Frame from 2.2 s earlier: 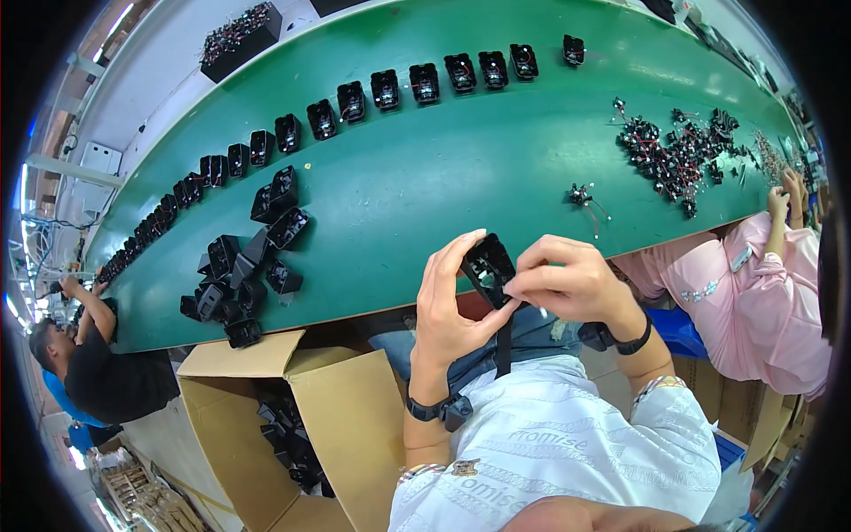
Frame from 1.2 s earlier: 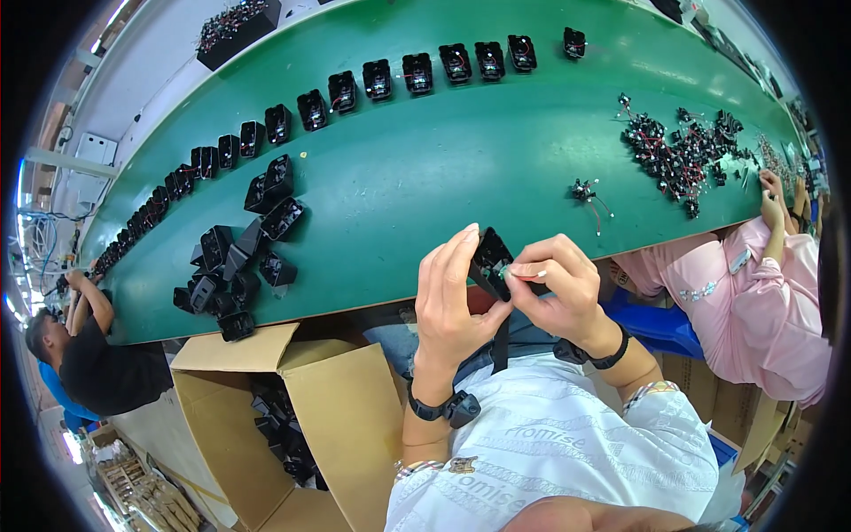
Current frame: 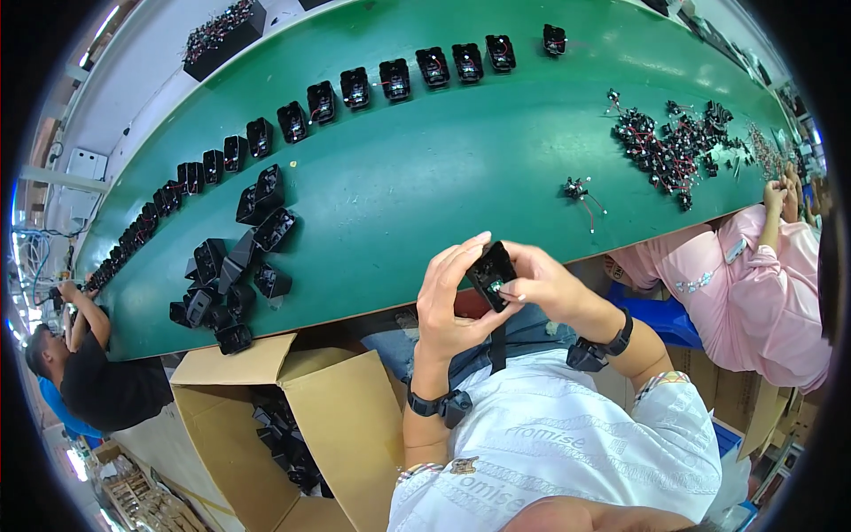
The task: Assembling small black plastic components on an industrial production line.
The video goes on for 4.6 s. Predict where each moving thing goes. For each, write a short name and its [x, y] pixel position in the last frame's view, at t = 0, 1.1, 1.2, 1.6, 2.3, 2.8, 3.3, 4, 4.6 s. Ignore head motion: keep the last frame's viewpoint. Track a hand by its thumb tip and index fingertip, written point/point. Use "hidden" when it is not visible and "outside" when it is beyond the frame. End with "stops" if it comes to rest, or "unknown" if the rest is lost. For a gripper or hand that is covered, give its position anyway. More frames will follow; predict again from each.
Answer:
black plastic housing: [493, 275] [496, 274] [500, 281] [506, 287] [506, 280] [519, 258] [548, 41] [521, 40] [521, 40]
black plastic housing: [555, 40] [555, 40] [555, 40] [555, 40] [555, 40] [555, 40] [543, 40] [536, 39] [531, 55]
small wired circuit board: [495, 286] [497, 287] [502, 294] [521, 313] [504, 292] hidden hidden hidden hidden
left hand: [516, 294]/[482, 247] [518, 297]/[474, 250] [520, 303]/[480, 250] [525, 322]/[491, 255] [524, 308]/[490, 247] [533, 292]/[498, 226] [492, 235]/[463, 191] [481, 228]/[466, 201] [328, 234]/[312, 217]
right hand: [502, 289]/[483, 269] [524, 290]/[514, 254] [524, 302]/[514, 281] [531, 314]/[532, 303] [513, 297]/[514, 286] [524, 302]/[525, 265] [529, 71]/[528, 35] [534, 35]/[520, 16] [537, 60]/[505, 36]

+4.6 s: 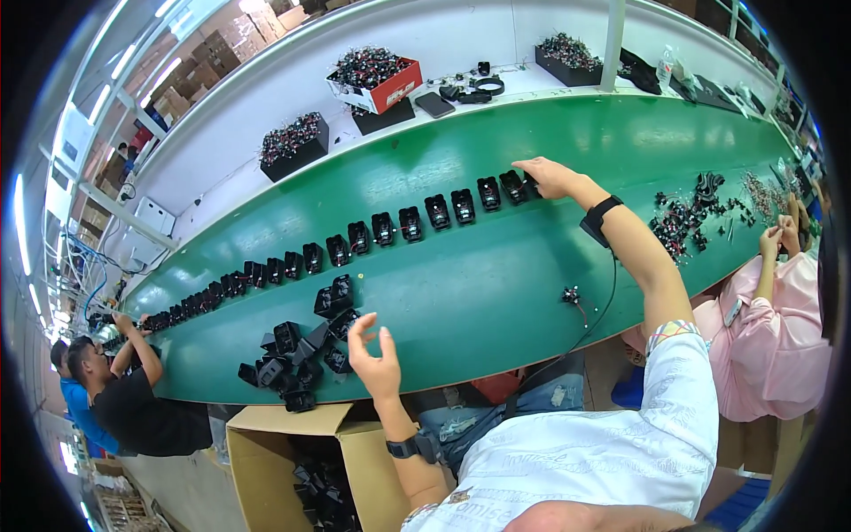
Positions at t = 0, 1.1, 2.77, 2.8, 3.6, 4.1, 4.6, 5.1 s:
black plastic housing: [342, 291] [402, 275] [504, 307] stops
small wired circuit board: [570, 295] [573, 280] [574, 280] [571, 283] [595, 279] [582, 306] [547, 328] [549, 335]
left hand: [382, 330]/[371, 317] [426, 295]/[419, 271] [525, 314]/[507, 290] [528, 313]/[513, 289] [569, 309]/[571, 301] [585, 313]/[578, 297] [542, 339]/[532, 331] [547, 348]/[541, 345]
right hand: [541, 184]/[515, 166] [571, 281]/[567, 270] [581, 279]/[588, 284] [581, 280]/[588, 286] [608, 265]/[610, 275] [601, 301]/[600, 299] [556, 340]/[553, 328] [558, 339]/[559, 332]

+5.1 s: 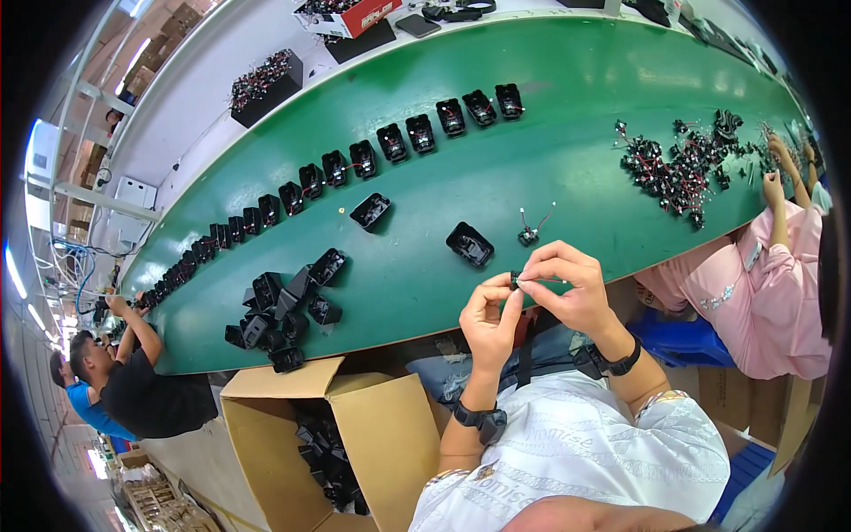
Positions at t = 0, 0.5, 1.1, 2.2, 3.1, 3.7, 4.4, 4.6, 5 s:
black plastic housing: [469, 245] [478, 252] [494, 275] [524, 95] [536, 100] stops
black plastic housing: [371, 210] [371, 210] [371, 210] [383, 212] [423, 219] [423, 219] [423, 219] [423, 219] [455, 225]
small wired circuit board: [516, 279] [505, 261] [497, 280] hidden hidden hidden hidden hidden hidden
small wired circuit board: [528, 237] [528, 237] [528, 237] [528, 237] [535, 227] [537, 252] [580, 246] [571, 249] [568, 255]
left hand: [514, 293]/[508, 289] [493, 264]/[461, 222] [512, 294]/[479, 237] [414, 218]/[386, 206] [504, 229]/[485, 207] [534, 237]/[540, 234] [522, 250]/[505, 236] [463, 242]/[402, 228] [473, 239]/[430, 199]
right hand: [527, 284]/[528, 276] [518, 263]/[518, 255] [512, 286]/[508, 278] [524, 113]/[534, 101] [550, 223]/[550, 212] [549, 241]/[549, 238] [583, 234]/[583, 232] [576, 245]/[578, 242] [572, 249]/[575, 244]

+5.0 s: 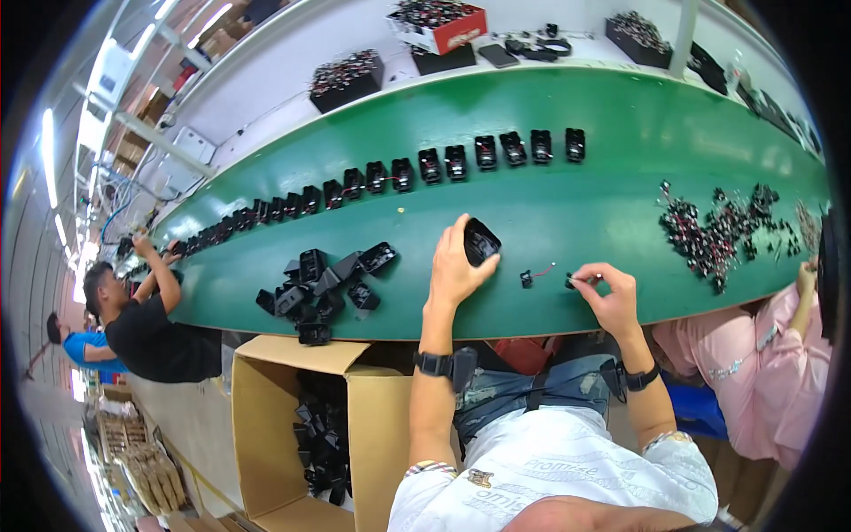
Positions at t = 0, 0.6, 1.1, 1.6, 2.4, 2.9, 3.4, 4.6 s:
black plastic housing: [480, 242] [544, 294] [554, 293] [556, 295] [557, 287] [557, 288] [574, 283] [586, 147]
black plastic housing: [378, 258] [378, 258] [378, 258] [378, 258] [378, 258] [378, 258] [378, 258] [478, 259]
small wired circuit board: [572, 282] [552, 316] [556, 304] [556, 309] [557, 303] [551, 304] [565, 300] hidden
small wired circuit board: [527, 278] hidden hidden hidden hidden hidden hidden [547, 276]
left hand: [494, 258]/[463, 215] [549, 325]/[539, 257] [558, 320]/[545, 261] [559, 320]/[548, 264] [557, 306]/[559, 276] [560, 319]/[536, 262] [572, 323]/[552, 252] [487, 261]/[476, 243]
right hand: [578, 281]/[581, 276] [562, 318]/[563, 312] [563, 311]/[565, 303] [571, 310]/[573, 302] [561, 299]/[567, 309] [575, 329]/[571, 299] [578, 320]/[577, 297] [556, 282]/[555, 265]

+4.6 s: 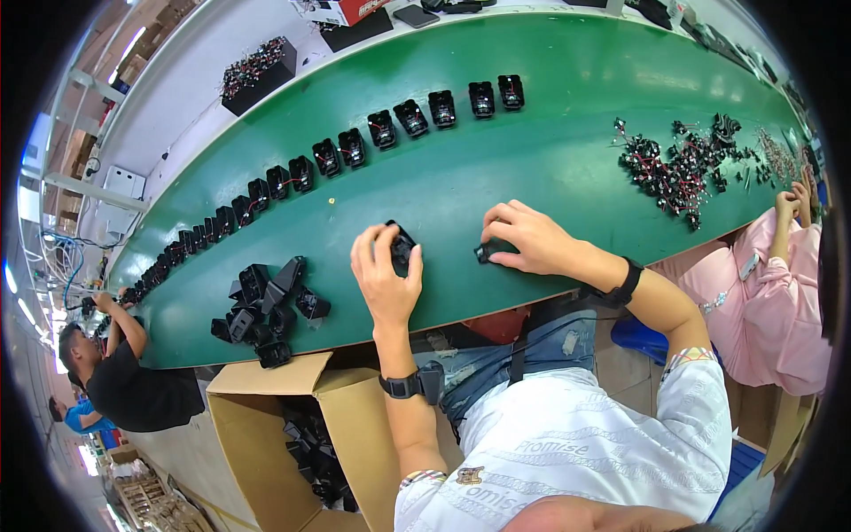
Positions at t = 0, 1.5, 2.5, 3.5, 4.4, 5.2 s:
black plastic housing: [400, 249] [416, 242] [470, 278] [504, 298] [520, 294] [524, 270]
small wired circuit board: [484, 253] [495, 313] [494, 276] [532, 298] [527, 309] hidden
left hand: [412, 249]/[393, 232] [498, 281]/[513, 281] [497, 300]/[453, 246] [517, 325]/[499, 266] [506, 304]/[519, 266] [502, 273]/[502, 237]
right hand: [496, 257]/[491, 238] [512, 312]/[507, 306] [503, 279]/[504, 270] [537, 298]/[540, 290] [539, 312]/[537, 308] [531, 304]/[526, 279]

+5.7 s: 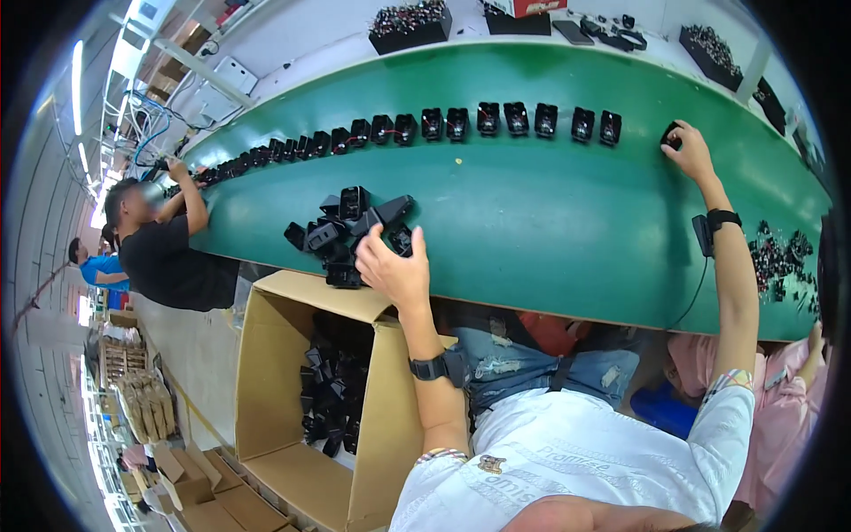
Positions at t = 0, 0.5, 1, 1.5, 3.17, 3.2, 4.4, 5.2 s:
black plastic housing: [398, 241] [504, 263] [577, 278] [562, 281] [594, 308] [593, 305] [603, 298] [632, 124]
bunch of small wired components: [767, 261] [767, 261] [759, 270] [692, 248] stops
left hand: [415, 233]/[381, 228] [511, 273]/[514, 256] [582, 290]/[576, 260] [569, 300]/[562, 256] [592, 284]/[601, 278] [587, 279]/[599, 276] [594, 282]/[608, 271] [518, 237]/[509, 221]
right hand: [664, 146]/[669, 137] [679, 202]/[680, 189] [693, 240]/[707, 222] [674, 252]/[677, 235] [612, 299]/[615, 290] [613, 299]/[618, 291] [606, 321]/[610, 311] [628, 143]/[638, 128]

